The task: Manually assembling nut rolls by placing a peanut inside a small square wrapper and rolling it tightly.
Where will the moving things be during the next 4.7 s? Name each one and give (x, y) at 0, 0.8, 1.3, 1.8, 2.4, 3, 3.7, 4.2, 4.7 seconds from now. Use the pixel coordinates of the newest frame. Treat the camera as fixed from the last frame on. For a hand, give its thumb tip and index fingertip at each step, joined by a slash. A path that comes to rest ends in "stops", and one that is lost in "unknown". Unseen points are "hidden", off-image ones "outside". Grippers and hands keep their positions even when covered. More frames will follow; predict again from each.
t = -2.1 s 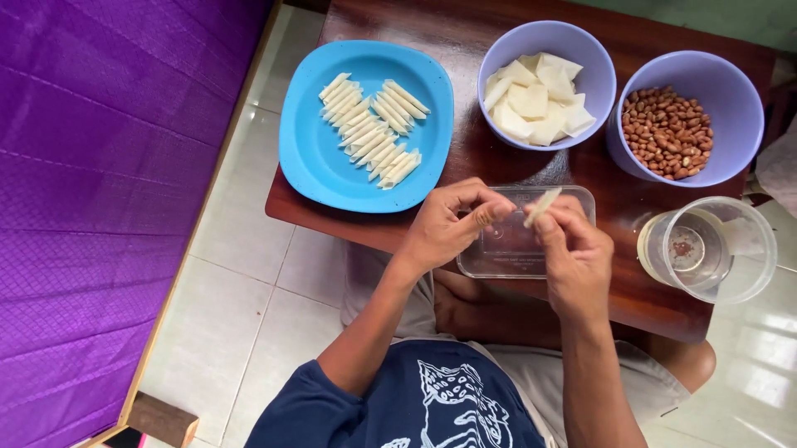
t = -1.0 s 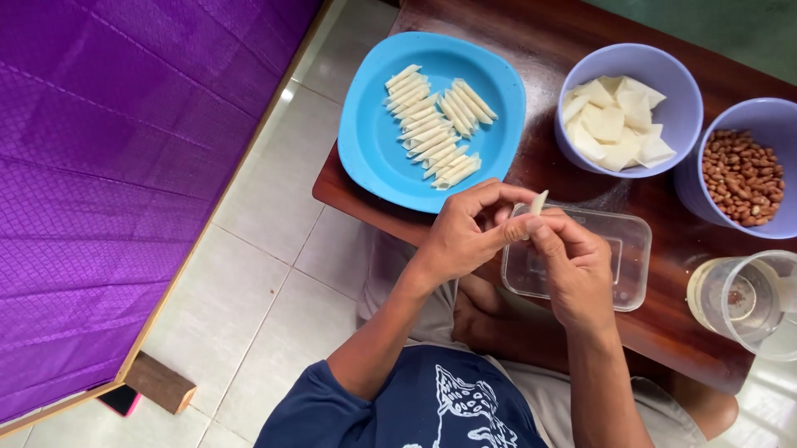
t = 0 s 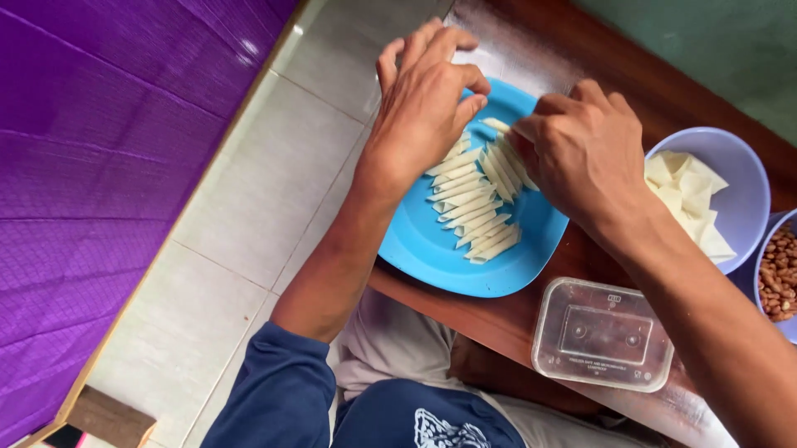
rolled white nut roll: (498, 127) (470, 131) (473, 135) (487, 134) stops
small square white wrapper: hidden hidden hidden hidden (696, 216) (744, 237) (774, 235) (751, 318) (702, 342)
left hand: (480, 98)/(479, 95) (464, 114)/(467, 115) (467, 115)/(468, 117) (476, 118)/(479, 110) (725, 211)/(730, 200) (773, 207)/(748, 222) outside/(742, 228) outside/(748, 318) (764, 325)/(750, 328)
right hand: (526, 136)/(525, 131) (483, 136)/(496, 136) (487, 128)/(506, 143) (562, 140)/(581, 148) (715, 233)/(714, 221) (764, 239)/(773, 208) (681, 303)/(687, 283) (723, 329)/(778, 296) (718, 349)/(710, 334)

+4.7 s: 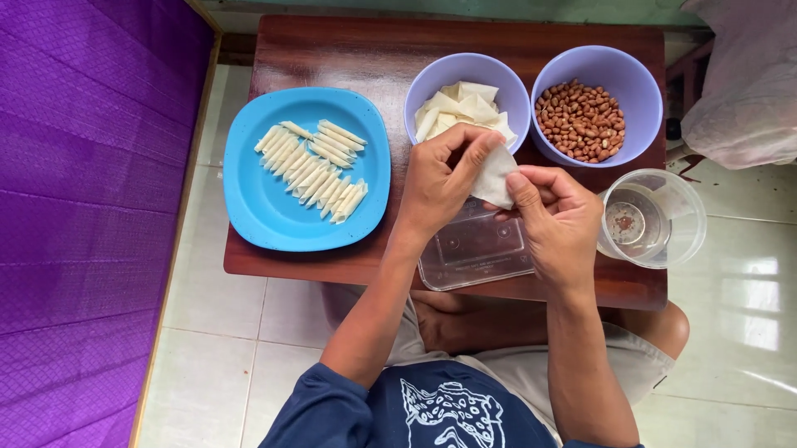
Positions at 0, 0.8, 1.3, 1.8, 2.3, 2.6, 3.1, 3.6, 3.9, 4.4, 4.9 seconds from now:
small square white wrapper: (494, 177) (532, 203) (532, 196) (527, 199) (503, 216) (513, 203) (541, 165) (462, 169) (521, 178) (543, 164) (513, 221)
left hand: (496, 137)/(505, 146) (534, 167)/(509, 219) (529, 213)/(518, 219) (505, 217)/(496, 223) (472, 195)/(479, 192) (431, 195)/(429, 178) (403, 200)/(403, 188) (408, 194)/(407, 183) (389, 202)/(382, 182) (385, 209)/(387, 193) (473, 222)/(479, 205)
right hand: (516, 177)/(514, 171) (553, 190)/(542, 189) (549, 193)/(541, 207) (550, 192)/(541, 200) (518, 197)/(519, 194) (522, 191)/(528, 197) (543, 152)/(551, 163) (463, 166)/(471, 170) (535, 157)/(538, 164) (549, 156)/(551, 165) (523, 202)/(526, 200)

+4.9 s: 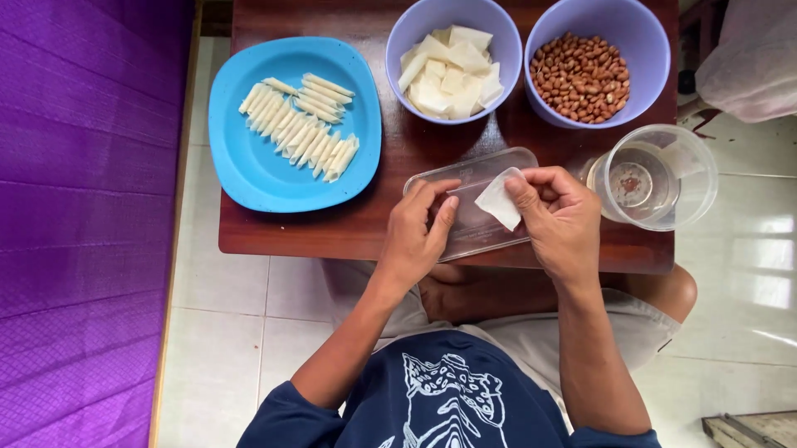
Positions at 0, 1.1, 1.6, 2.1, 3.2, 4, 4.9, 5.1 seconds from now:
small square white wrapper: (499, 199) (472, 220) (472, 220) (472, 220) (472, 220) (477, 213) (476, 205) (476, 205)
left hand: (455, 202)/(462, 184) (531, 131)/(538, 93) (530, 128)/(535, 93) (533, 125)/(536, 93) (530, 128)/(535, 92) (474, 218)/(483, 200) (473, 227)/(472, 224) (474, 229)/(473, 221)
right hand: (509, 179)/(513, 177) (545, 117)/(547, 70) (606, 67)/(600, 59) (585, 104)/(574, 87) (581, 95)/(582, 92) (519, 211)/(512, 200) (480, 229)/(478, 220) (483, 223)/(479, 219)

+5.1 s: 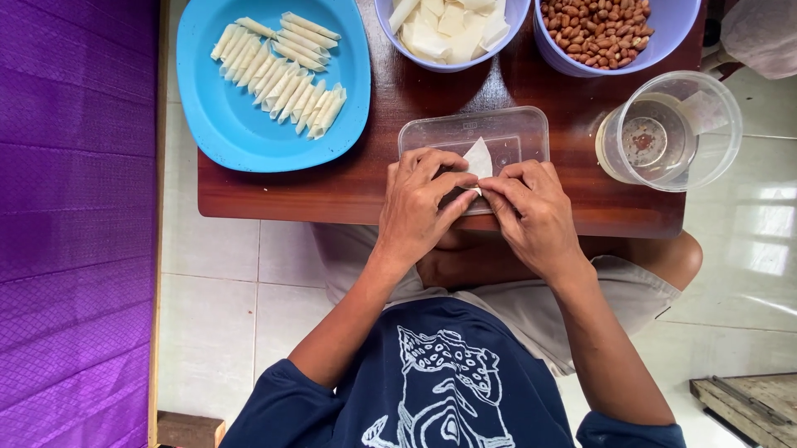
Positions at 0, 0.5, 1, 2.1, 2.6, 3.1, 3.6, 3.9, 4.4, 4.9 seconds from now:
small square white wrapper: (477, 164) (476, 163) (476, 161) (474, 161) (475, 159) (477, 159) (477, 156) (477, 155) (466, 155) (517, 131)
left hand: (474, 192)/(474, 184) (474, 189)/(472, 186) (475, 186)/(474, 181) (474, 181)/(468, 182) (473, 177)/(469, 178) (473, 174)/(467, 171) (472, 173)/(466, 168) (470, 168)/(464, 162) (468, 158)/(469, 147) (507, 163)/(503, 141)
right hand: (485, 187)/(480, 182) (481, 191)/(478, 184) (483, 185)/(482, 180) (481, 184)/(480, 180) (481, 178)/(479, 175) (480, 174)/(480, 170) (479, 166)/(482, 162) (479, 167)/(478, 162) (482, 159)/(480, 148) (521, 138)/(509, 135)

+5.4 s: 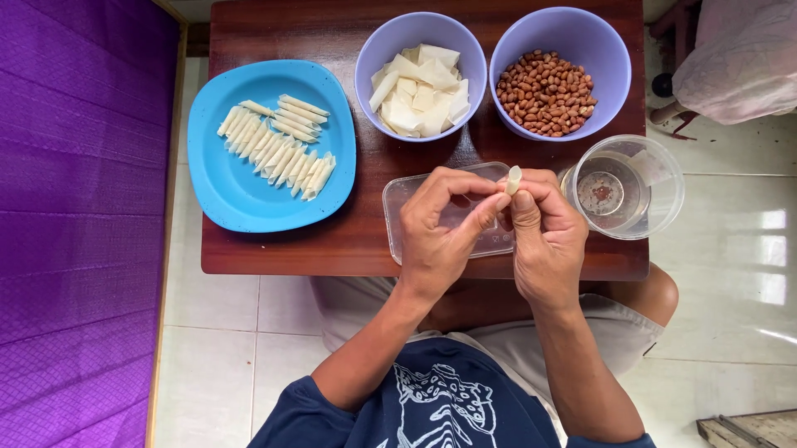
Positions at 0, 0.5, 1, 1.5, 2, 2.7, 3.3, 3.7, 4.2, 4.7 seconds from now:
small square white wrapper: (513, 182) (505, 201) (483, 182) (473, 191) (440, 213) (373, 199) (319, 140) (244, 88) (243, 97) (236, 97)
left hand: (507, 199)/(498, 186) (503, 214)/(506, 198) (489, 197)/(484, 186) (483, 208)/(473, 200) (461, 241)/(452, 206) (352, 195)/(354, 185) (297, 179)/(304, 182) (234, 88)/(233, 78) (245, 101)/(248, 89) (235, 97)/(241, 82)
right hand: (515, 188)/(495, 192) (504, 204)/(499, 219) (497, 198)/(487, 198) (489, 204)/(479, 195) (456, 224)/(450, 225) (389, 206)/(387, 211) (338, 147)/(340, 149) (265, 92)/(274, 91) (262, 94)/(272, 99) (255, 89)/(270, 94)

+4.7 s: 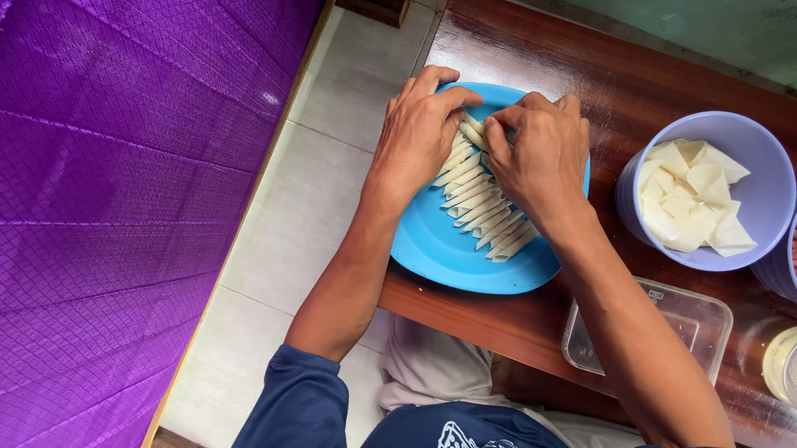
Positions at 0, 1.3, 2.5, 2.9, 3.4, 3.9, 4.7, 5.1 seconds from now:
small square white wrapper: (474, 124) (478, 130) (492, 139) stops
left hand: (458, 115)/(475, 102) (468, 103)/(484, 84) (471, 119)/(480, 103) (570, 143)/(584, 128) (782, 175)/(788, 173) (753, 205)/(764, 179) (747, 212)/(761, 173) (763, 192)/(774, 151)
right hand: (492, 120)/(498, 128) (499, 137)/(497, 132) (536, 135)/(531, 137) (729, 223)/(734, 192) (754, 212)/(734, 204) (739, 223)/(767, 186) (780, 210)/(773, 193) (774, 215)/(789, 206)

